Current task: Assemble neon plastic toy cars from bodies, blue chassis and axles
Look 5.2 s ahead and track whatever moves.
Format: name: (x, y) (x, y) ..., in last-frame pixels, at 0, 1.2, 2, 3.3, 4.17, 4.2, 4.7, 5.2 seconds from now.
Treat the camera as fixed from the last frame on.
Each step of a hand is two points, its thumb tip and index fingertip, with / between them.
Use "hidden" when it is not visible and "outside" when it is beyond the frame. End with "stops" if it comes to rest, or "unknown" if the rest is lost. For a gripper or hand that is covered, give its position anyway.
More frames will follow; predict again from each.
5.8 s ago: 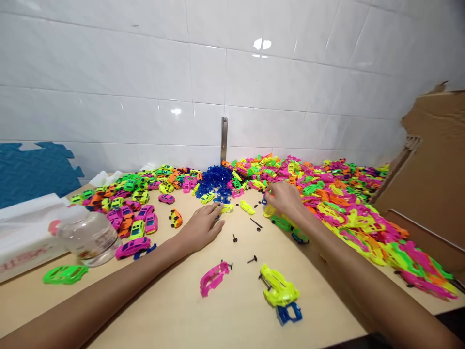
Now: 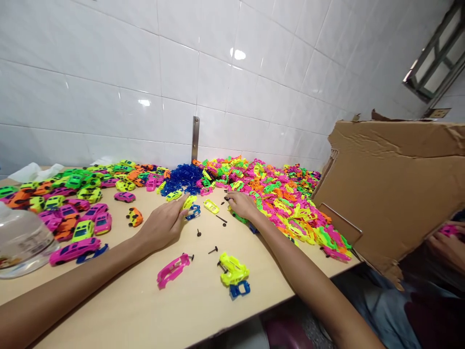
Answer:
neon yellow car body: (190, 202) (190, 202) (191, 204) (189, 203) (185, 204) (185, 204) (194, 207) (196, 211)
left hand: (187, 210)/(191, 196) (189, 210)/(193, 195) (189, 213)/(192, 198) (186, 208)/(189, 197) (182, 200)/(188, 195) (183, 201)/(189, 195) (190, 209)/(201, 200) (194, 221)/(202, 204)
right hand: (231, 200)/(225, 198) (231, 192)/(231, 194) (218, 200)/(220, 199) (221, 203)/(216, 202) (206, 205)/(206, 207) (205, 206)/(205, 207) (201, 210)/(202, 212) (201, 212)/(206, 216)

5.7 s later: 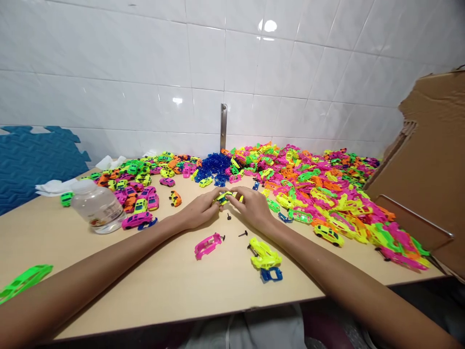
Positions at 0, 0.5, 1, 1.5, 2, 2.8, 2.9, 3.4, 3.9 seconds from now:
left hand: (220, 203)/(231, 191) (223, 201)/(229, 202) (222, 202)/(229, 202) (220, 203)/(226, 205) (221, 203)/(228, 201) (222, 200)/(229, 195) (223, 200)/(228, 195) (220, 199)/(225, 197) (221, 200)/(225, 200)
right hand: (229, 197)/(230, 194) (228, 198)/(238, 206) (229, 199)/(235, 204) (229, 199)/(235, 205) (229, 201)/(236, 206) (229, 197)/(235, 205) stops

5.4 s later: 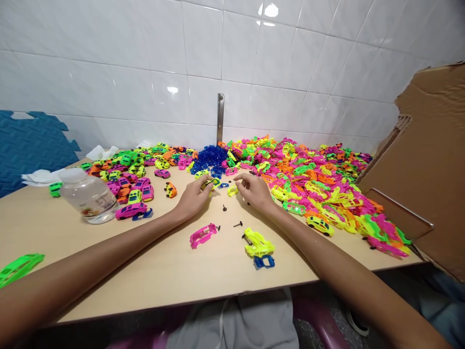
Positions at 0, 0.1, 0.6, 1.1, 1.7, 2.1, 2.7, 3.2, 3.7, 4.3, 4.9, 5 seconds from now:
neon yellow car body: (211, 181) (211, 182) (205, 178) (202, 177) (202, 177) (203, 176) (205, 176) (205, 177) (203, 176) (204, 176) (206, 179) (207, 179)
left hand: (214, 184)/(215, 184) (214, 184)/(215, 184) (210, 180)/(208, 179) (209, 178)/(210, 176) (207, 179)/(206, 179) (208, 178)/(207, 178) (210, 178)/(207, 178) (211, 179)/(208, 180) (209, 180)/(207, 176) (207, 174)/(207, 178) (213, 180)/(207, 177) (212, 180)/(208, 177)
right hand: (238, 184)/(233, 181) (240, 183)/(236, 179) (231, 192)/(228, 193) (235, 190)/(231, 186) (224, 203)/(224, 205) (256, 173)/(252, 173) (259, 181)/(255, 180) (259, 182)/(256, 181) (259, 179)/(259, 182) stops

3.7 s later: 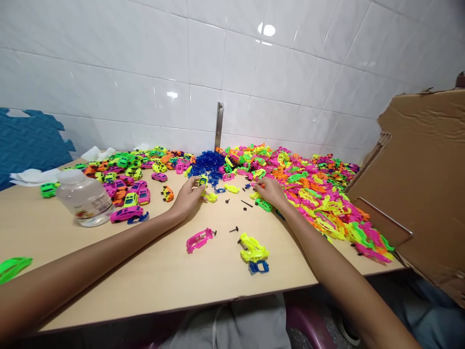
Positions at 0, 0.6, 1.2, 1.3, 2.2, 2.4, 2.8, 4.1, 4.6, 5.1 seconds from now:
right hand: (255, 185)/(254, 189) (254, 183)/(253, 188) (253, 185)/(252, 188) (255, 184)/(254, 188) (254, 184)/(253, 188) (251, 185)/(249, 184) (241, 190)/(241, 193) (256, 160)/(259, 153) (265, 177)/(260, 174) (264, 168)/(264, 164)

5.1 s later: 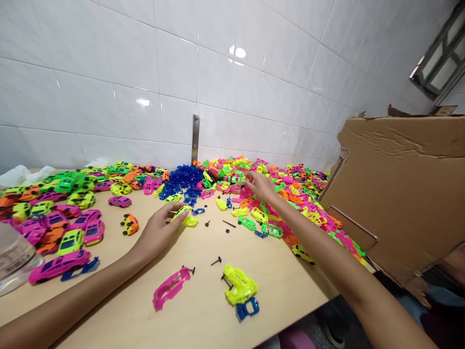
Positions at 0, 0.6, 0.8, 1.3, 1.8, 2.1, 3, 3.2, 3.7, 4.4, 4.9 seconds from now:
neon yellow car body: (182, 212) (183, 213) (184, 212) (193, 218) (195, 218) (197, 216) (201, 214) stops
pink car chassis: hidden (232, 190) (220, 192) (195, 221) stops
left hand: (189, 211)/(188, 206) (190, 214)/(188, 206) (192, 218)/(189, 206) (197, 224)/(197, 211) (199, 226)/(198, 209) (197, 224)/(199, 210) (200, 225)/(205, 210) (198, 222)/(204, 210) (191, 225)/(200, 212) (190, 224)/(200, 208) (195, 222)/(199, 211)
right hand: (245, 182)/(245, 178) (230, 196)/(236, 199) (222, 193)/(224, 196) (197, 225)/(201, 221) (203, 218)/(201, 216) (204, 217)/(204, 212) (204, 216)/(208, 215) (204, 217)/(208, 214) (203, 220)/(207, 219) (202, 220)/(207, 218) (203, 219)/(208, 215)

